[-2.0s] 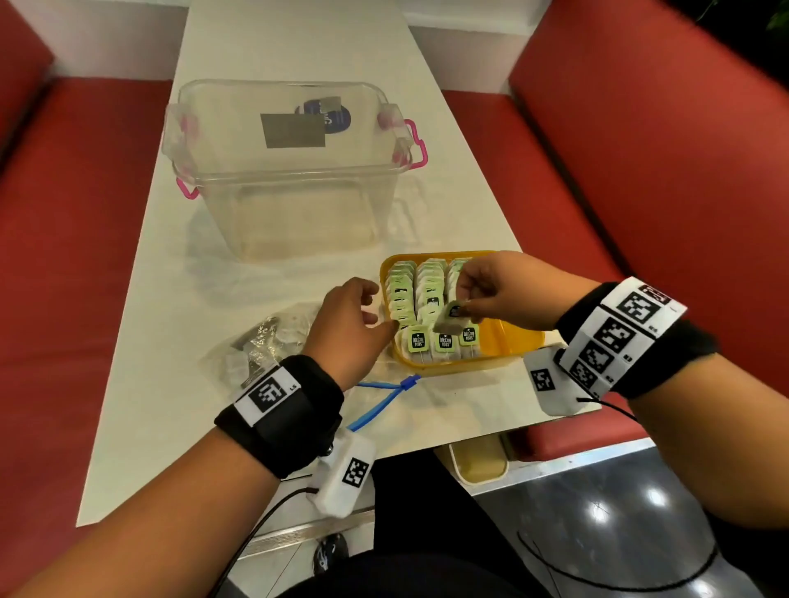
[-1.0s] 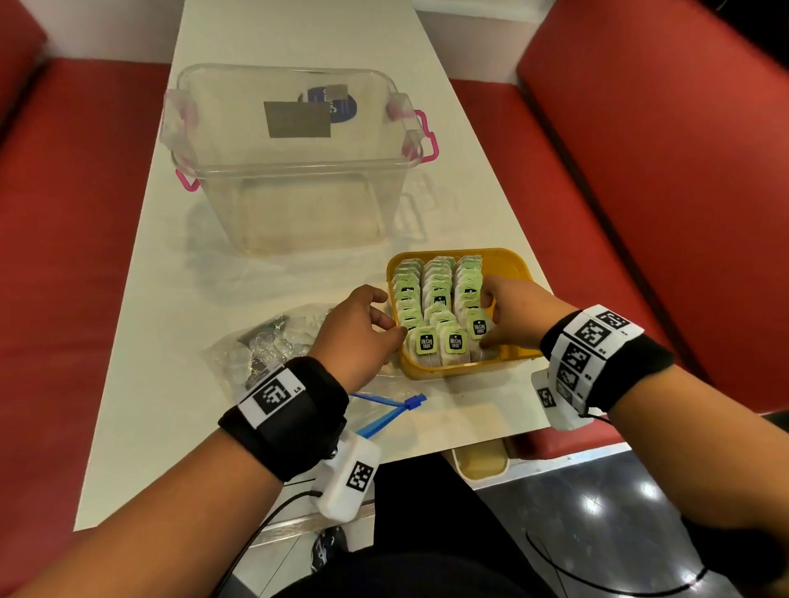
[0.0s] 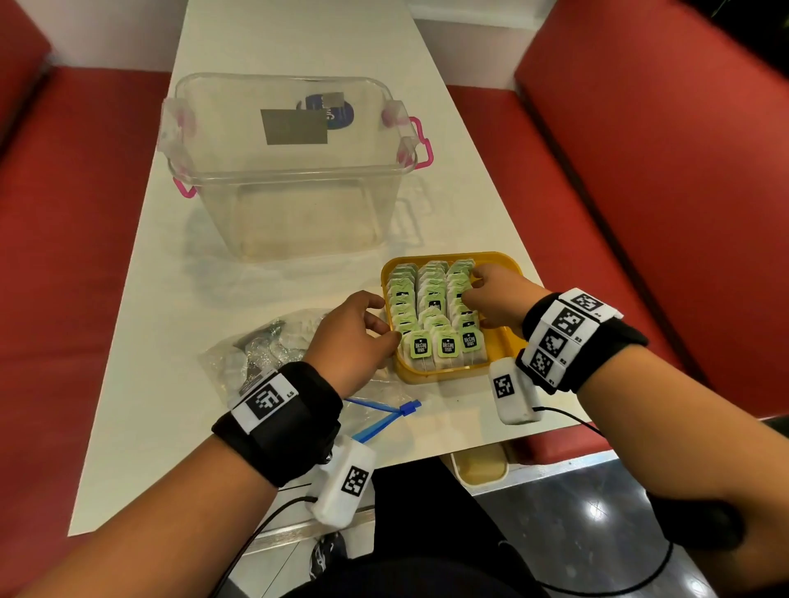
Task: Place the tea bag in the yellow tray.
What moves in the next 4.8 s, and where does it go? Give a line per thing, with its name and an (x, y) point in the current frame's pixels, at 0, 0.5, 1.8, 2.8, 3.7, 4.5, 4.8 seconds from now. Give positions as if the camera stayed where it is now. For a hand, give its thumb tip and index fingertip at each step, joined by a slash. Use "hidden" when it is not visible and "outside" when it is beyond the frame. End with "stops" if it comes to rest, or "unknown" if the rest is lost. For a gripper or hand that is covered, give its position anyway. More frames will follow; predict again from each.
clear zip bag with blue seal: (279, 353) (279, 353) (316, 373) (308, 373) (259, 344) (318, 390) (318, 390)
tea bag with green tag: hidden hidden hidden hidden (296, 319) (342, 327) (331, 313)
tea bag with green tag: hidden hidden hidden hidden (236, 305) (295, 289) (274, 281)
left hand: (400, 331)/(388, 302) (401, 330)/(387, 301) (282, 355)/(285, 362) (258, 362)/(272, 349) (164, 299)/(206, 288) (328, 296)/(331, 277) (316, 284)/(318, 268)
right hand: (465, 297)/(469, 289) (474, 297)/(474, 284) (292, 382)/(307, 396) (297, 368)/(291, 373) (266, 287)/(257, 274) (318, 260)/(299, 238) (329, 263)/(348, 248)

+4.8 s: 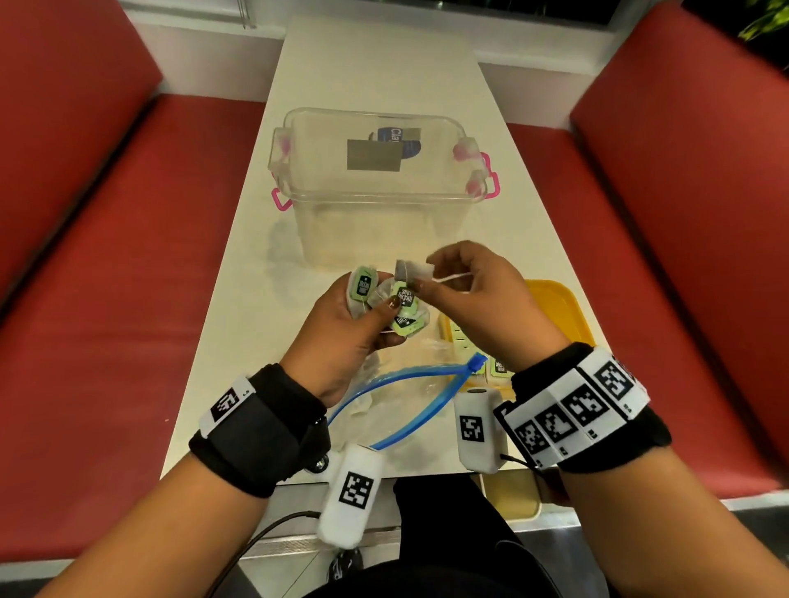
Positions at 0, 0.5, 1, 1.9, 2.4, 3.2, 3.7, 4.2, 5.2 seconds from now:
clear zip bag with blue seal: (392, 395) (392, 395) (392, 395) (392, 395) (392, 395) (401, 375) (406, 370) (404, 371) (352, 333)
tea bag with green tag: (409, 281) (443, 284) (438, 301) (544, 310) (539, 302) (539, 302) (539, 302) hidden hidden
tea bag with green tag: (408, 321) (391, 323) (398, 348) (428, 323) (444, 323) (486, 271) (545, 310) stops
tea bag with green tag: (362, 287) (370, 289) (392, 313) (418, 287) (431, 288) (423, 273) (441, 279) (438, 287) (557, 314)
left hand: (399, 293)/(399, 280) (383, 299)/(397, 272) (422, 314)/(424, 315) (428, 290)/(452, 286) (435, 293)/(460, 287) (434, 273)/(432, 267) (452, 284)/(450, 283) (440, 295)/(446, 288) (461, 320)/(439, 324)
right hand: (413, 276)/(428, 265) (459, 280)/(441, 274) (448, 275)/(439, 276) (549, 296)/(547, 294) (543, 271)/(553, 269) (505, 258)/(504, 255) (550, 296)/(546, 295) (556, 284)/(547, 280) (567, 294)/(566, 294)

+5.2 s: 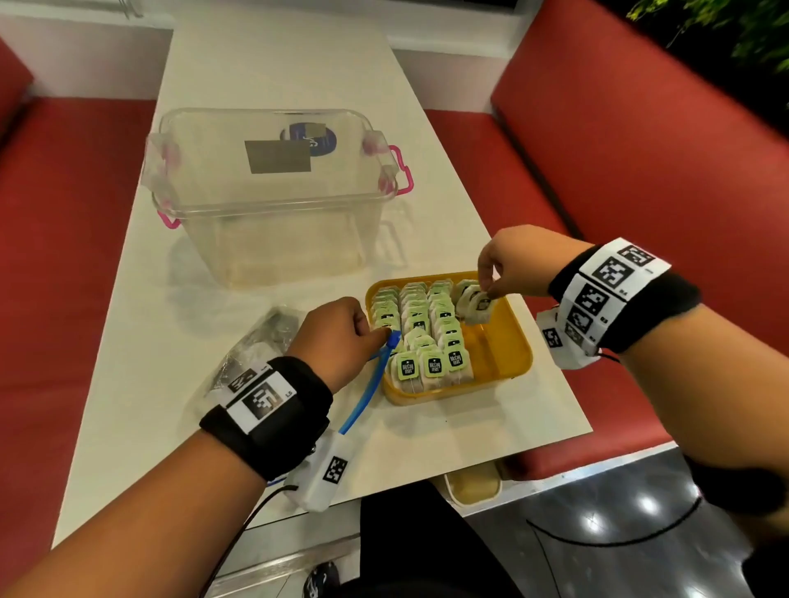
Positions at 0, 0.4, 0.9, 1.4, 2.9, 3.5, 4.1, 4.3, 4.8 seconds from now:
clear zip bag with blue seal: (265, 358) (262, 354) (262, 354) (302, 369) (262, 386) (242, 393) (280, 412) stops
tea bag with green tag: hidden hidden hidden hidden hidden (264, 362) (293, 296) (283, 285) (308, 305)
left hand: (384, 326)/(361, 333) (390, 331)/(364, 324) (382, 328)/(366, 331) (317, 407)/(296, 383) (224, 382)/(233, 361) (195, 362)/(174, 360) (202, 319)/(207, 312) (272, 293)/(284, 286) (288, 328)/(275, 305)
right hand: (487, 286)/(487, 285) (481, 293)/(480, 293) (491, 276)/(485, 279) (376, 337)/(387, 339) (279, 404)/(269, 407) (257, 379)/(252, 365) (279, 321)/(282, 291) (276, 305)/(282, 286) (303, 306)/(319, 290)

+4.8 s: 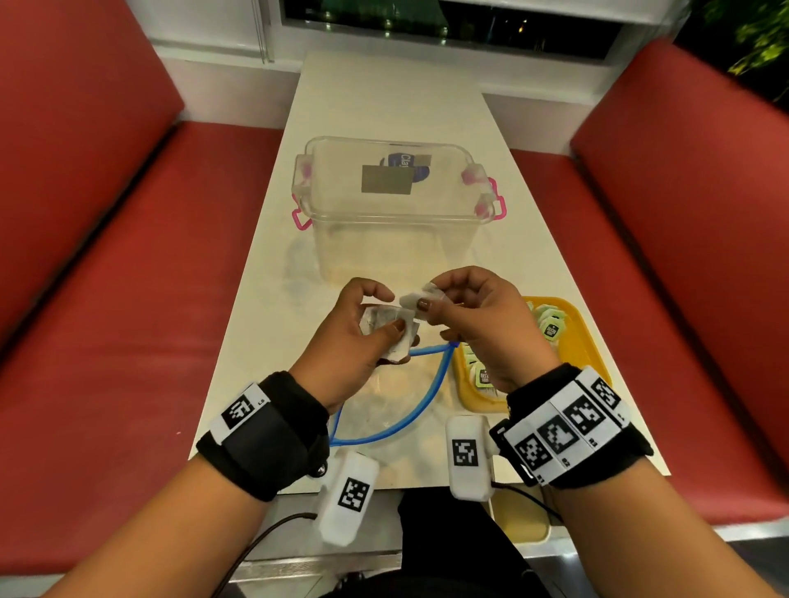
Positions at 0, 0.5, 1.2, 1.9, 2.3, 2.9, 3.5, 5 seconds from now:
tea bag with green tag: (422, 301) (421, 318) (461, 304) (562, 341) (554, 343) hidden hidden hidden
tea bag with green tag: (392, 330) (396, 330) (416, 322) (466, 325) (474, 326) (468, 309) (497, 310) (568, 350)
tea bag with green tag: hidden hidden hidden (429, 316) (435, 318) (425, 312) (434, 328) (456, 336)
left hand: (402, 318)/(393, 298) (394, 289)/(410, 313) (446, 328)/(440, 318) (442, 320)/(460, 306) (449, 322)/(459, 305) (449, 308)/(454, 303) (469, 315)/(468, 318) (465, 348)/(464, 280)
right hand: (420, 300)/(430, 290) (414, 323)/(418, 313) (474, 291)/(471, 285) (569, 327)/(570, 322) (565, 326)/(565, 321) (472, 350)/(468, 329) (506, 293)/(497, 294) (527, 300)/(525, 297)

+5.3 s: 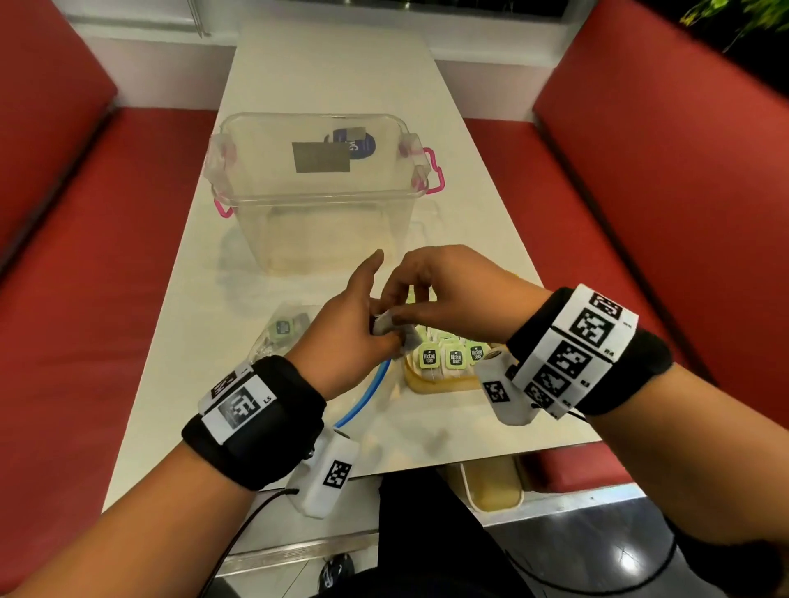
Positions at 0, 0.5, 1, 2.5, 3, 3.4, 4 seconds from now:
clear zip bag with blue seal: (284, 335) (284, 335) (284, 335) (284, 335) (284, 335) (281, 361) (292, 364)
tea bag with green tag: (393, 328) (386, 322) (424, 297) (505, 335) stops
left hand: (403, 337)/(383, 246) (368, 314)/(399, 320) (403, 303)/(402, 298) (393, 315)/(390, 316) (212, 366)/(223, 366) (232, 383)/(234, 366) (232, 384)/(234, 367)
right hand: (385, 316)/(383, 309) (409, 298)/(398, 292) (442, 282)/(435, 273) (490, 295)/(490, 288) (327, 388)/(308, 392) (315, 354)/(315, 357) (296, 359)/(306, 361)

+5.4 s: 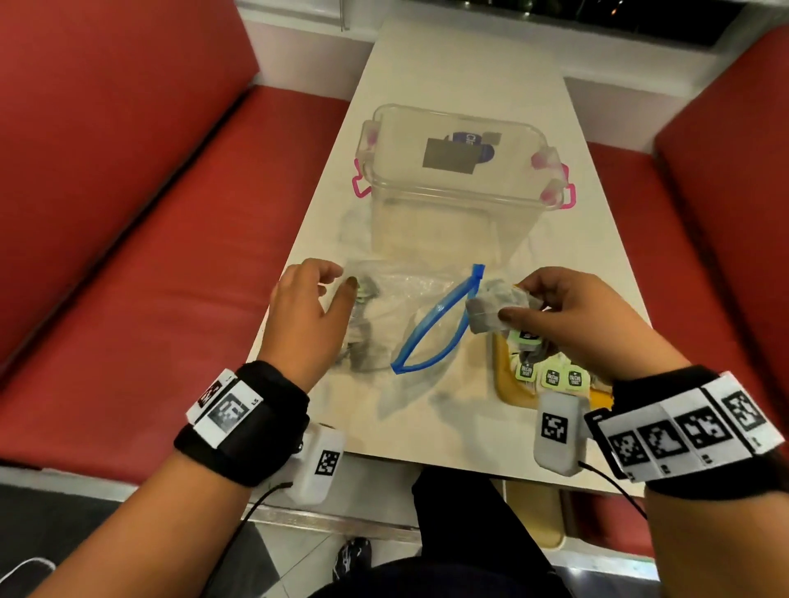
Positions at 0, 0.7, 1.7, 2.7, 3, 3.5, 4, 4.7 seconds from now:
clear zip bag with blue seal: (394, 321) (366, 306) stops
bunch of tea bags: (503, 311) (457, 311) (478, 299) (512, 323) (511, 324) (524, 334) (513, 336) (503, 302)
tea bag with green tag: hidden hidden (521, 300) (633, 385) (620, 380) (636, 374) stops
left hand: (348, 279)/(341, 274) (456, 281)/(482, 291) (499, 295)/(505, 287) (518, 317)/(528, 315) (516, 320)/(529, 319) (530, 338)/(536, 330) (527, 329)/(537, 332) (525, 307)/(528, 290)
right hand: (500, 313)/(509, 305) (468, 290)/(484, 273) (522, 304)/(529, 294) (631, 371)/(630, 366) (622, 359)/(620, 356) (595, 324)/(594, 320) (580, 304)/(578, 304) (559, 306)/(562, 291)

